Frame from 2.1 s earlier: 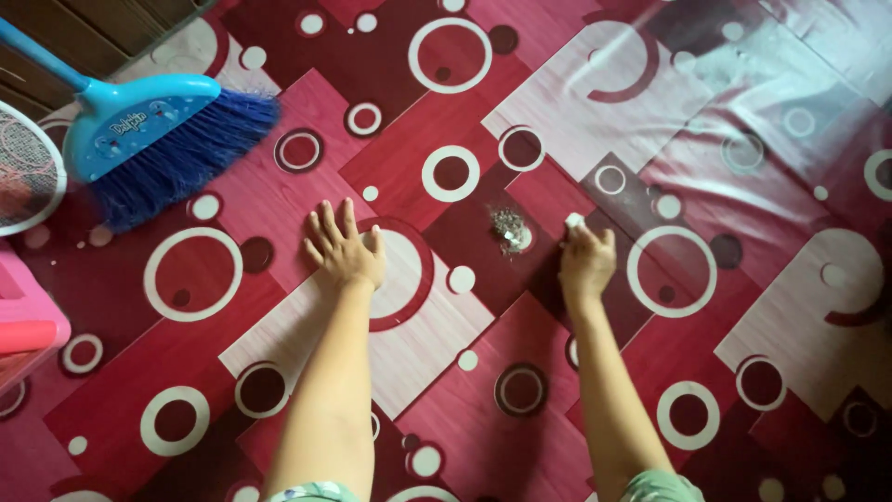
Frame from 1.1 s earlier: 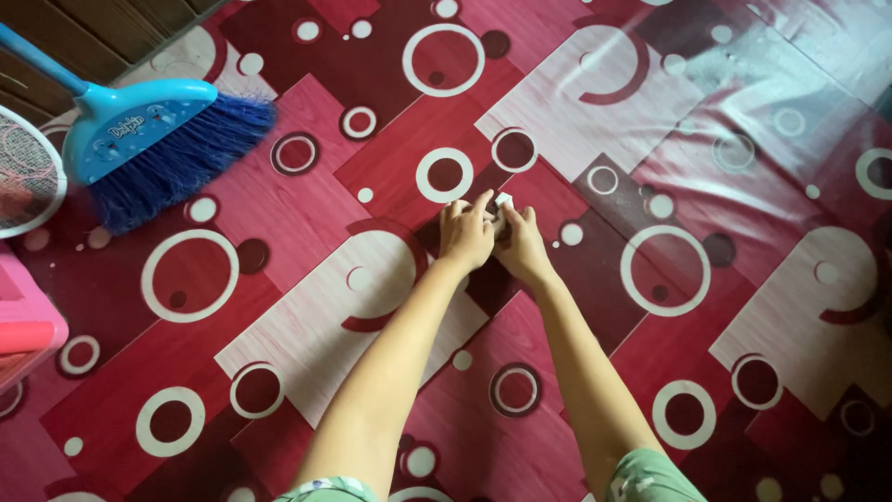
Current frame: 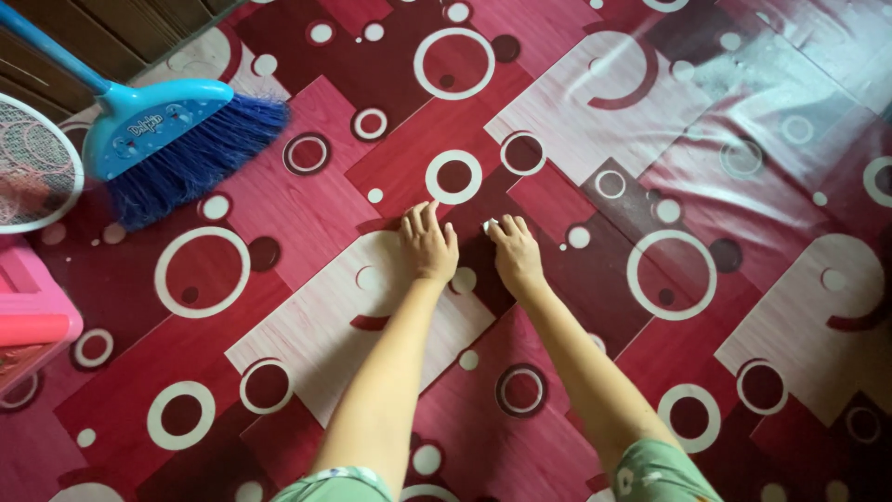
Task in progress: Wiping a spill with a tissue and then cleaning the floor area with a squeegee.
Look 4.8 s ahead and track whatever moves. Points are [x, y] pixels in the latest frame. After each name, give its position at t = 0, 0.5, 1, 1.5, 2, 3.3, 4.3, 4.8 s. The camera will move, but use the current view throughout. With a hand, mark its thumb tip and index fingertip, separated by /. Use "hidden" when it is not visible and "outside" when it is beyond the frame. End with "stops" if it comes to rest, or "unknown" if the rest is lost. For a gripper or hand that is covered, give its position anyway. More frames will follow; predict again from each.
crumpled white tissue: [491, 226] [540, 217] [519, 228] [473, 218] [535, 196] [493, 187] [554, 227] [481, 252]
right hand: [501, 240]/[492, 228] [545, 221]/[544, 214] [524, 234]/[523, 224] [486, 220]/[472, 216] [537, 201]/[534, 195] [502, 191]/[494, 184] [547, 233]/[544, 226] [484, 259]/[483, 256]

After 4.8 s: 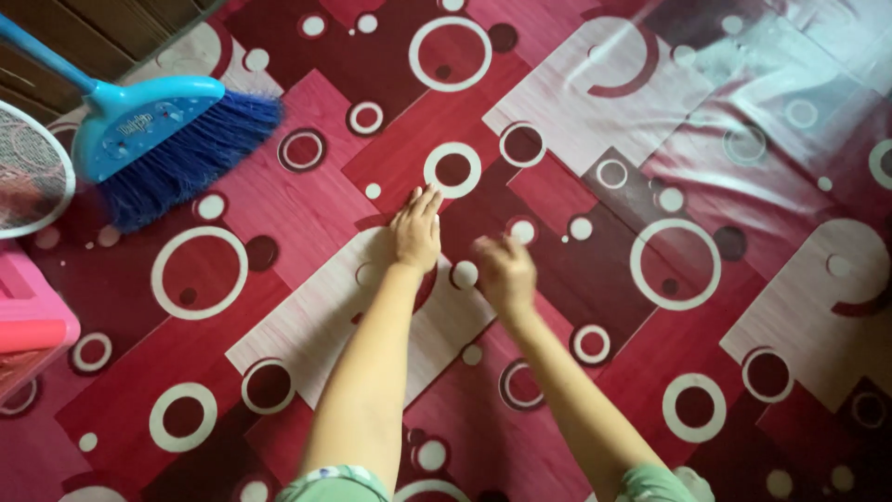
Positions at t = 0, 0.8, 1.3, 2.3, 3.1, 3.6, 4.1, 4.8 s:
crumpled white tissue: [481, 245] [488, 275] [523, 268] [555, 219] [516, 234] [507, 236] [505, 235] [487, 218]
left hand: [436, 215]/[437, 188] [442, 222]/[433, 186] [443, 223]/[436, 188] [443, 220]/[434, 185] [440, 221]/[432, 185] [439, 222]/[431, 185] [438, 222]/[430, 186] [310, 329]/[290, 285]
right hand: [484, 253]/[482, 250] [491, 284]/[485, 279] [531, 276]/[517, 270] [561, 226]/[555, 215] [515, 251]/[507, 226] [504, 244]/[501, 235] [501, 242]/[502, 238] [485, 210]/[483, 215]

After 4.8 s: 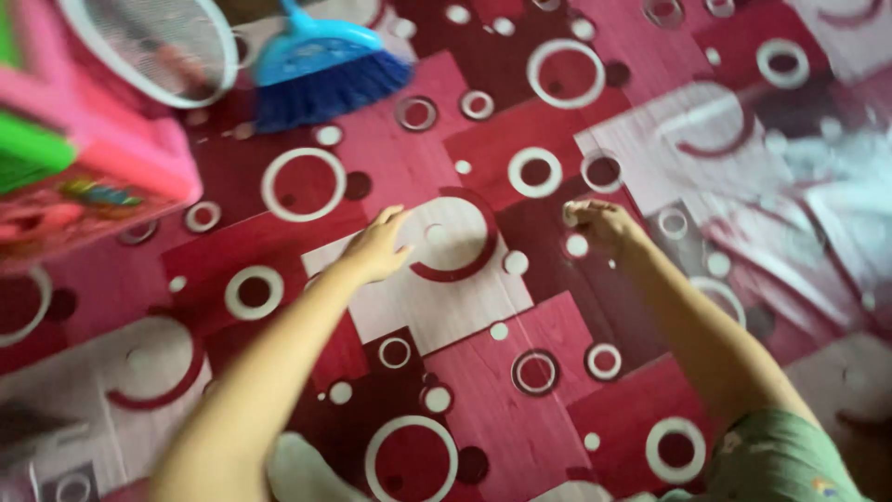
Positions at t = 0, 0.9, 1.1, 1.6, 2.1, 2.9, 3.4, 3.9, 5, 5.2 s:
crumpled white tissue: [573, 213] [31, 278] outside hidden hidden hidden hidden hidden hidden hidden
left hand: [410, 247]/[405, 208] outside outside [40, 347]/outside [40, 350]/outside [183, 191]/[166, 175] unknown
right hand: [574, 206]/[571, 209] [29, 269]/[28, 273] outside outside outside [440, 143]/[434, 137] [440, 106]/[444, 78] [707, 125]/[717, 149] unknown

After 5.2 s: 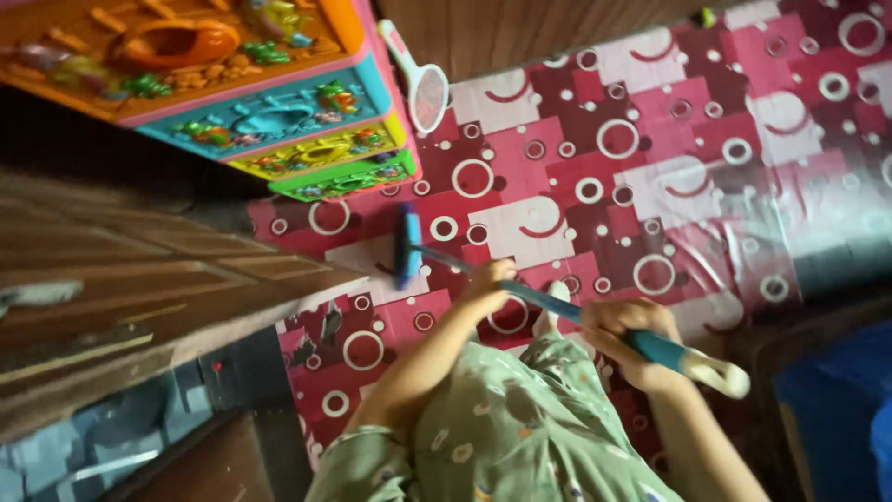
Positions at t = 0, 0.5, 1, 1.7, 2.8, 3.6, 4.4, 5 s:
blue broom: [410, 247] [472, 278] [651, 294] [777, 442] [811, 215] outside outside outside
left hand: [513, 276]/[514, 275] [575, 328]/[571, 332] [672, 341]/[663, 341] [766, 480]/[760, 479] [791, 307]/[793, 307] outside outside/[890, 45] [789, 6]/[781, 17]
right hand: [586, 331]/[628, 341] [795, 446]/[775, 464] outside outside outside outside outside outside

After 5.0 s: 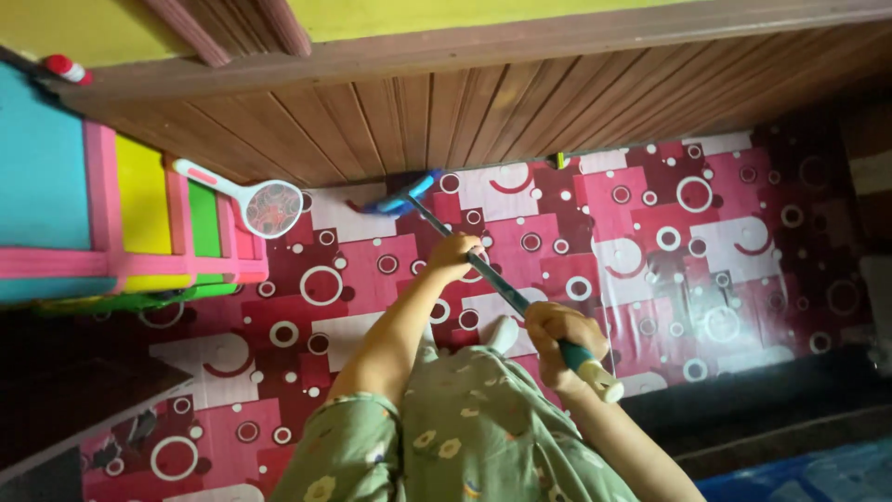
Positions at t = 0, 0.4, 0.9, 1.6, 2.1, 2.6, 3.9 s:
blue broom: [404, 197] [330, 373] [313, 318] [256, 464] [233, 306] [283, 266] [296, 327]
left hand: [489, 249]/[487, 254] [465, 344]/[459, 336] [417, 286]/[416, 283] [360, 378]/[361, 376] [359, 263]/[361, 264] [421, 255]/[419, 253] [410, 324]/[406, 329]
right hand: [539, 330]/[552, 342] [560, 328]/[545, 318] [440, 348]/[443, 343] [354, 358]/[359, 358] [360, 292]/[362, 297] [447, 291]/[447, 293] [441, 377]/[442, 382]

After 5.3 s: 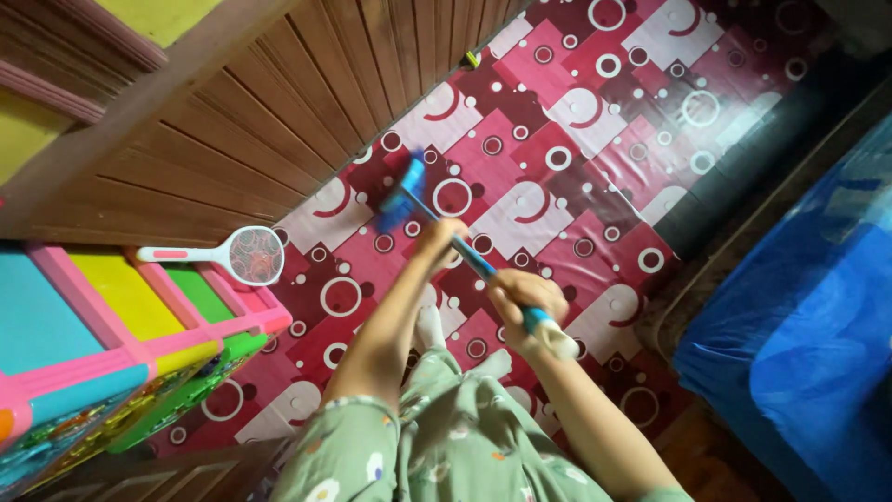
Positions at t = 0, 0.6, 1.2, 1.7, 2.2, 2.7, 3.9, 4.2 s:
blue broom: [404, 192] [519, 269] [433, 123] [798, 246] [559, 91] [725, 57] [567, 54] [436, 132]
left hand: [468, 238]/[468, 239] [559, 309]/[565, 306] [506, 194]/[507, 197] [751, 311]/[760, 307] [567, 164]/[568, 167] [744, 123]/[742, 122] [590, 58]/[591, 60] [466, 120]/[467, 120]
right hand: [499, 289]/[518, 310] [581, 305]/[580, 313] [596, 235]/[589, 232] [866, 265]/[880, 273] [698, 186]/[700, 193] outside outside [574, 4]/[588, 23]

